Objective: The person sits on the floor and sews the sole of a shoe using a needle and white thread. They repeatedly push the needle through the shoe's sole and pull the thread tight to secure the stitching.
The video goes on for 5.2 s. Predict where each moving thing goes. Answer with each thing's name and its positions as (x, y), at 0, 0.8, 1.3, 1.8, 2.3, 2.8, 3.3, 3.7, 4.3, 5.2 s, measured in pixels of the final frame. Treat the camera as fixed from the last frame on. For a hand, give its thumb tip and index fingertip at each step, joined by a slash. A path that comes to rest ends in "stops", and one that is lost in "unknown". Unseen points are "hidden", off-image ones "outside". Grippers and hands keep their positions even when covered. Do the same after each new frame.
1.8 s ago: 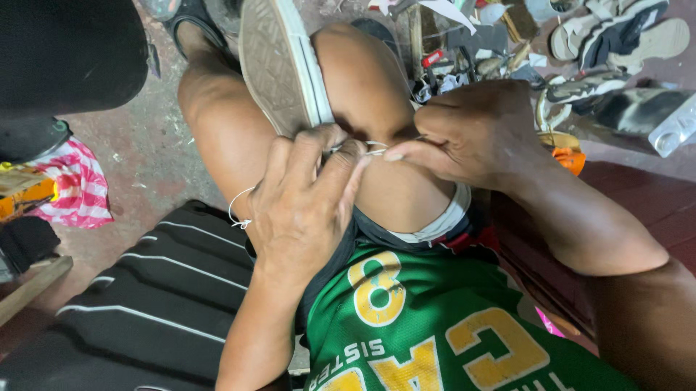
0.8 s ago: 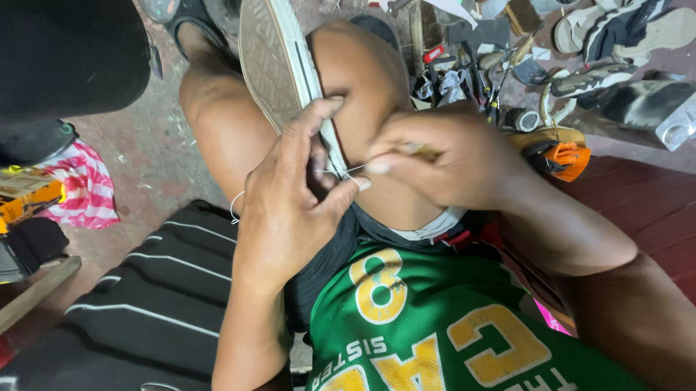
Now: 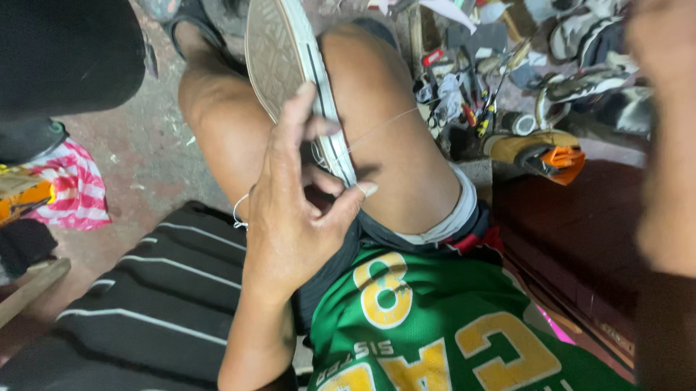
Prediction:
sneaker with brown sole and white rim: (298, 85) (302, 119) (299, 115) (300, 108) (306, 109) (306, 112) (311, 108) (312, 100) stops
stitching awl with yellowish handle: hidden (381, 166) (358, 167) (358, 157) (358, 143) (383, 140) (397, 129) (411, 118) (378, 159) (380, 158)
white thread: (368, 133) (319, 161) (315, 162) (287, 163) (326, 211) (327, 156) (349, 155) (310, 155) (319, 154) (323, 153)
left hand: (366, 186)/(296, 86) (309, 199)/(291, 189) (314, 186)/(282, 184) (191, 183)/(149, 173) (316, 161)/(292, 184) (280, 173)/(280, 172) (331, 168)/(293, 165) (224, 161)/(222, 161) (338, 173)/(306, 132) (347, 174)/(313, 126)
right hand: (604, 64)/(609, 49) (360, 208)/(347, 143) (326, 187)/(315, 142) (329, 181)/(321, 123) (337, 217)/(343, 109) (360, 191)/(367, 127) (376, 127)/(386, 147) (402, 98)/(401, 111) (385, 164)/(355, 146) (389, 166)/(362, 147)

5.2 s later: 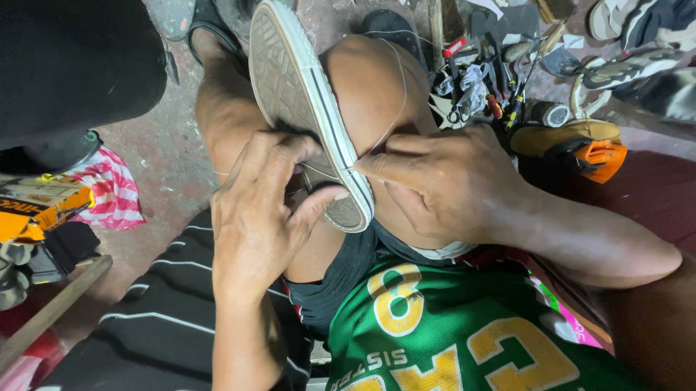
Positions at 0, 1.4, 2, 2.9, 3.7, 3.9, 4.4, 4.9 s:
sneaker with brown sole and white rim: (310, 117) (316, 124) (304, 138) (308, 128) (311, 105) (317, 117) (309, 106) (296, 106)
stitching awl with yellowish handle: (381, 174) (369, 153) (360, 164) (376, 151) (405, 175) hidden hidden hidden
white thread: (321, 173) (294, 211) (324, 187) (324, 180) (374, 125) (353, 154) (343, 163) (371, 129)
left hand: (346, 192)/(309, 147) (224, 241)/(240, 238) (312, 184)/(304, 171) (365, 184)/(297, 156) (360, 167)/(358, 155) (294, 183)/(277, 138) (375, 185)/(305, 98) (382, 198)/(298, 105)
right hand: (391, 182)/(362, 163) (376, 157)/(380, 152) (362, 172)/(364, 161) (367, 167)/(425, 145) (393, 199)/(401, 154) (379, 157)/(382, 131) (363, 173)/(372, 160) outside

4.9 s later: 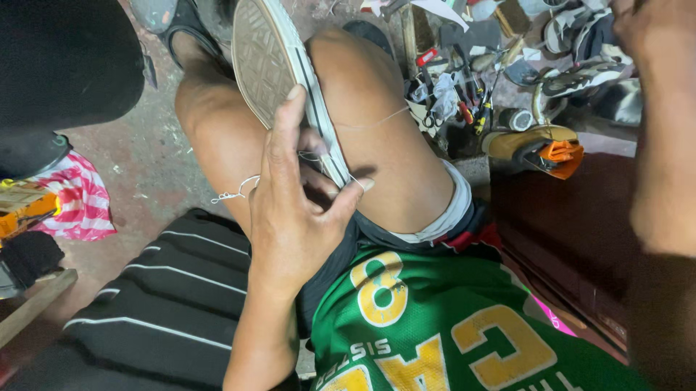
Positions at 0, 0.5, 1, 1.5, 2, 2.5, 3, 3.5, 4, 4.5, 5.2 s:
sneaker with brown sole and white rim: (285, 89) (287, 87) (295, 114) (288, 116) (287, 112) (296, 104) (294, 109) (300, 106) (300, 109) (302, 108) (295, 107)
stitching awl with yellowish handle: hidden (357, 161) (365, 157) (348, 160) (344, 153) (347, 136) (387, 144) (384, 128) (378, 121) (399, 155) (361, 172)
white thread: (353, 127) (313, 150) (299, 166) (302, 167) (277, 168) (316, 158) (324, 152) (335, 152) (305, 151) (324, 170) (320, 177)
left hand: (367, 185)/(288, 86) (336, 177)/(290, 108) (250, 198)/(258, 202) (302, 180)/(263, 197) (219, 182)/(181, 168) (301, 154)/(282, 183) (294, 169)/(275, 155) (321, 168)/(275, 176) (334, 196)/(249, 124) (364, 198)/(292, 128) (346, 185)/(301, 163)
right hand: outside/(641, 3) (366, 151)/(347, 124) (327, 191)/(324, 133) (318, 184)/(308, 139) (315, 182)/(308, 106) (326, 206)/(327, 113) (365, 162)/(378, 147) (359, 121)/(372, 144) (362, 131)/(370, 151) (418, 154)/(389, 141) (381, 177)/(351, 163)

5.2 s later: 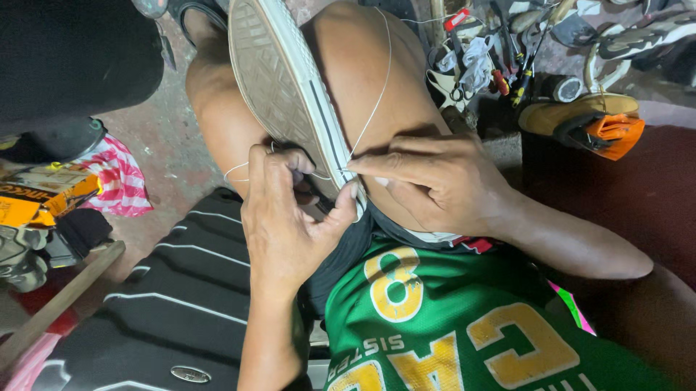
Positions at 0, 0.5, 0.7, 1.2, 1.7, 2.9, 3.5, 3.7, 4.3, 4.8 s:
sneaker with brown sole and white rim: (296, 103) (299, 111) (299, 109) (304, 118) (312, 122) (356, 97) (364, 102) (372, 94) (369, 91) (372, 98)
stitching awl with yellowish handle: (368, 172) (372, 173) (378, 167) (394, 166) (396, 157) (422, 128) (436, 127) (455, 125) (467, 127) (438, 118)
white thread: (324, 177) (322, 176) (323, 175) (322, 181) (317, 169) (312, 191) (376, 160) (386, 171) (390, 178) (330, 158)
left hand: (353, 185)/(303, 165) (342, 193)/(304, 164) (344, 189)/(306, 158) (341, 193)/(307, 157) (332, 191)/(281, 152) (212, 209)/(237, 205) (395, 200)/(357, 152) (399, 202)/(357, 155) (396, 199)/(347, 154) (164, 196)/(169, 213)
right hand: (390, 177)/(356, 163) (392, 183)/(359, 162) (393, 175)/(365, 160) (380, 164)/(362, 154) (375, 161)/(373, 156) (418, 131)/(423, 128) (438, 136)/(442, 126) (438, 142)/(443, 130) (439, 147)/(442, 140) (434, 128)/(445, 124)

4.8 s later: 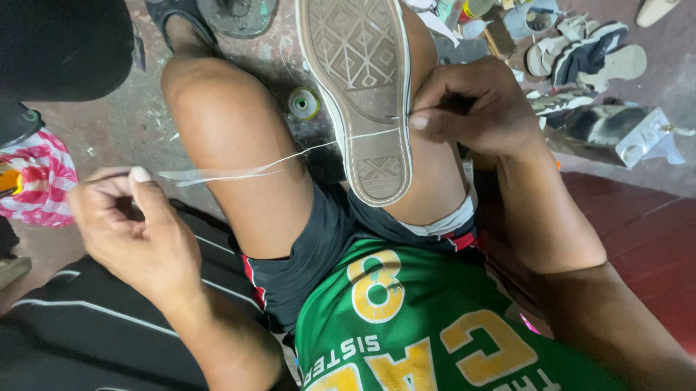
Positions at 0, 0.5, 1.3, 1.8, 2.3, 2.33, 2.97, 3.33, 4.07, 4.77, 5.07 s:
sneaker with brown sole and white rim: (362, 92) (356, 88) (346, 97) (304, 109) (303, 104) (301, 103) (301, 100) (301, 88) (295, 94) (293, 85) (297, 76)
stitching awl with yellowish handle: (419, 115) (416, 112) (409, 115) (350, 143) (346, 142) (343, 141) (375, 139) (414, 137) (398, 140) hidden hidden
white thread: (315, 149) (362, 135) (331, 159) (321, 155) (322, 153) (320, 152) (321, 151) (364, 137) (359, 151) (366, 126) (365, 130)
left hand: (138, 169)/(139, 188) (313, 168)/(302, 165) (275, 183)/(276, 187) (302, 153)/(307, 141) (306, 155)/(296, 138) (306, 155)/(295, 137) (355, 159)/(301, 131) (362, 160)/(322, 125) (312, 166)/(307, 100) (373, 179)/(316, 83) (372, 169)/(307, 80)
right hand: (416, 123)/(424, 121) (411, 120)/(419, 118) (402, 118)/(408, 121) (357, 152)/(358, 137) (360, 149)/(362, 141) (357, 150)/(361, 140) (364, 149)/(406, 129) (398, 148)/(446, 132) (374, 158)/(383, 145) unknown

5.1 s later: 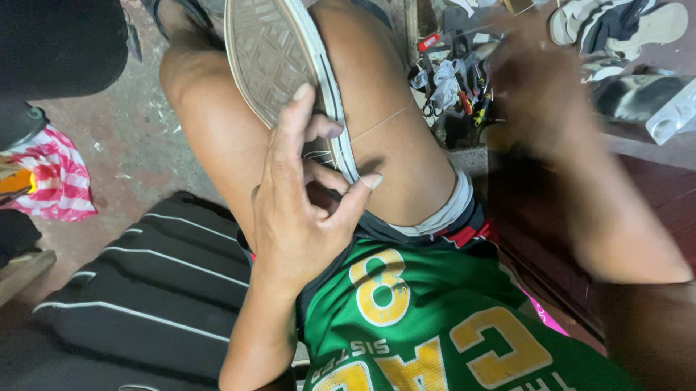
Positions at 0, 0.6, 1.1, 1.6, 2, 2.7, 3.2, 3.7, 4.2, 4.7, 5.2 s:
sneaker with brown sole and white rim: (290, 85) (298, 105) (299, 104) (299, 103) (300, 105) (301, 100) (296, 104) (293, 100) (299, 99) (295, 99) (294, 94)
stitching awl with yellowish handle: hidden (409, 148) (388, 158) (411, 147) (389, 161) (378, 160) (377, 157) (370, 152) (365, 142) (359, 131) (445, 109)
white thread: (370, 129) (326, 153) (325, 149) (326, 152) (327, 151) (327, 154) (318, 164) (280, 161) (318, 157) (314, 151) (364, 144)
left hand: (375, 177)/(300, 90) (307, 166)/(288, 151) (306, 161)/(287, 154) (298, 164)/(284, 155) (310, 161)/(294, 152) (301, 172)/(276, 181) (312, 177)/(286, 166) (194, 171)/(170, 188) (317, 175)/(272, 164) (276, 149)/(266, 174) (330, 168)/(291, 152)
right hand: (503, 98)/(504, 66) (415, 150)/(401, 129) (402, 157)/(400, 151) (414, 151)/(407, 143) (409, 163)/(398, 155) (331, 200)/(350, 110) (334, 184)/(342, 109) (329, 182)/(338, 101) (389, 209)/(391, 108) (329, 190)/(342, 93) (419, 118)/(424, 130)

